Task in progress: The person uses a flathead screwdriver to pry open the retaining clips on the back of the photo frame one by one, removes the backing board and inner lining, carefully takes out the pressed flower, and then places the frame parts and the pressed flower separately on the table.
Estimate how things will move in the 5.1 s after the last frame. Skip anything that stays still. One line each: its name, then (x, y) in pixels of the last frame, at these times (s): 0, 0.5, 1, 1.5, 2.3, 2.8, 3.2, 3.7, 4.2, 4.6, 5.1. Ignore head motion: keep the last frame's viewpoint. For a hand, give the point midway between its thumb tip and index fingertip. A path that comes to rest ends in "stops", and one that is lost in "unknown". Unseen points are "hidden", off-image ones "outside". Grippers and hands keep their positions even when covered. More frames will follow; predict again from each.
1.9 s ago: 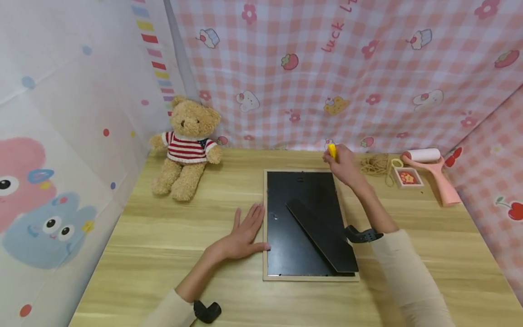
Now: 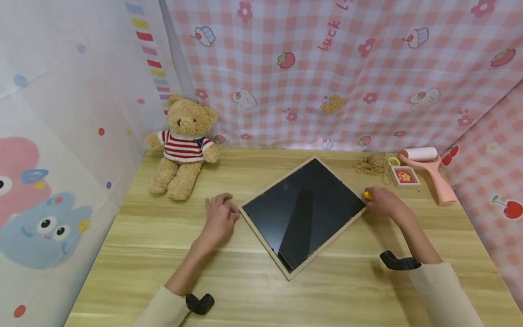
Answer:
yellow-handled screwdriver: (368, 195) (372, 214) (373, 244) (390, 217) (380, 201) (314, 202) (281, 213) (277, 215) (276, 214) (268, 212) (274, 214)
left hand: (238, 213) (248, 188) (255, 178) (252, 213) (253, 223) stops
right hand: (360, 198) (361, 218) (362, 248) (368, 211) (360, 196) (309, 193) (273, 212) (270, 214) (268, 213) (261, 213) (267, 212)

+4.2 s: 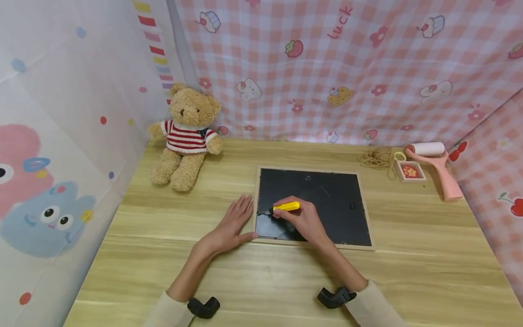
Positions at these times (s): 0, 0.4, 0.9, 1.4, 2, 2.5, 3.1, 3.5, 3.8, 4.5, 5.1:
yellow-handled screwdriver: (279, 208) (271, 206) (277, 208) (268, 205) (273, 211) (269, 201) (267, 200) (286, 176) (284, 174) (274, 166) (263, 163)
right hand: (272, 207) (264, 206) (270, 206) (262, 206) (265, 208) (260, 204) (260, 200) (277, 175) (275, 173) (266, 169) (259, 169)

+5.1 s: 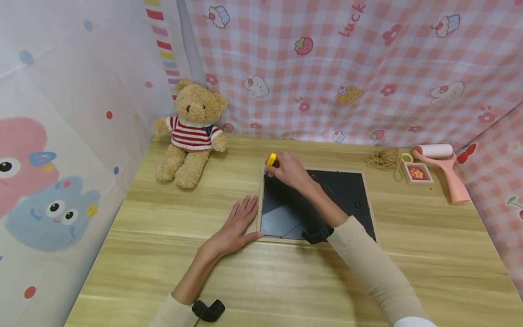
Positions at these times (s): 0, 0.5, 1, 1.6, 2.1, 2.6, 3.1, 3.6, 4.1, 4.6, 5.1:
yellow-handled screwdriver: (270, 163) (291, 154) hidden hidden (491, 259) stops
wooden photo frame: (316, 205) (316, 205) (316, 205) (316, 205) (316, 205) (316, 206) (314, 212) (307, 219) (303, 219) stops
black backing board with stand: (316, 204) (316, 204) (316, 204) (316, 204) (316, 204) (316, 206) (314, 211) (307, 219) (303, 218) stops
left hand: (259, 215) (259, 214) (259, 214) (259, 214) (261, 213) (271, 171) (264, 177) (258, 202) (261, 216) (261, 223) (262, 208)
right hand: (264, 167) (284, 161) unknown

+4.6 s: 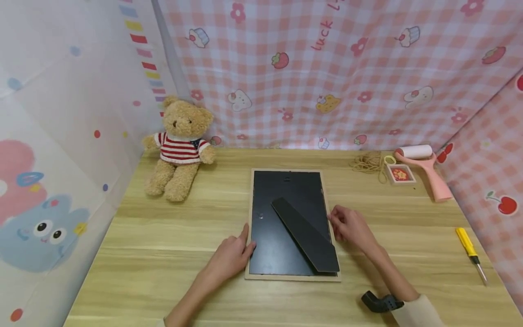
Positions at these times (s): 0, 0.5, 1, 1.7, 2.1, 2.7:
left hand: (251, 230) (251, 216) (252, 208) (253, 214) (252, 214) (254, 208)
right hand: (324, 217) (306, 214) (300, 216) (301, 215) (322, 206) (324, 210)

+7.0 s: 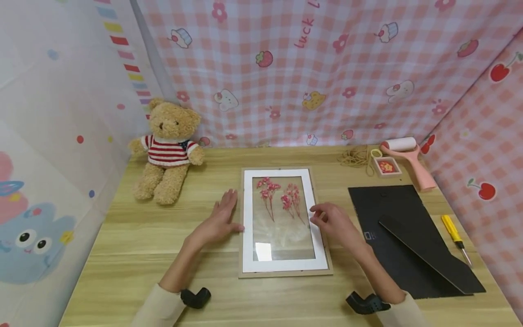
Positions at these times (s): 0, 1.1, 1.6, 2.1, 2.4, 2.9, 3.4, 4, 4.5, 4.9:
pale pink pressed flower sprig: (294, 196) (291, 196) (292, 196) (292, 196) (294, 196) (299, 193) (310, 187) (332, 170) (333, 162) (332, 161)
right hand: (308, 213) (297, 213) (298, 213) (297, 216) (298, 216) (301, 211) (312, 205) (331, 182) (335, 176) (335, 175)

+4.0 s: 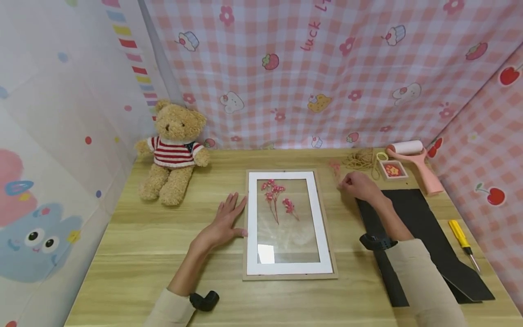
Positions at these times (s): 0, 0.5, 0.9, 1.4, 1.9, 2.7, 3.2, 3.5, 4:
short dark pink pressed flower sprig: (289, 208) (289, 208) (289, 208) (289, 208) (289, 208) (288, 207) (289, 209) (291, 206) (313, 187)
right hand: (336, 185) (340, 179) (340, 177) (340, 175) (309, 191) (293, 214) (295, 215) (297, 212) (317, 194)

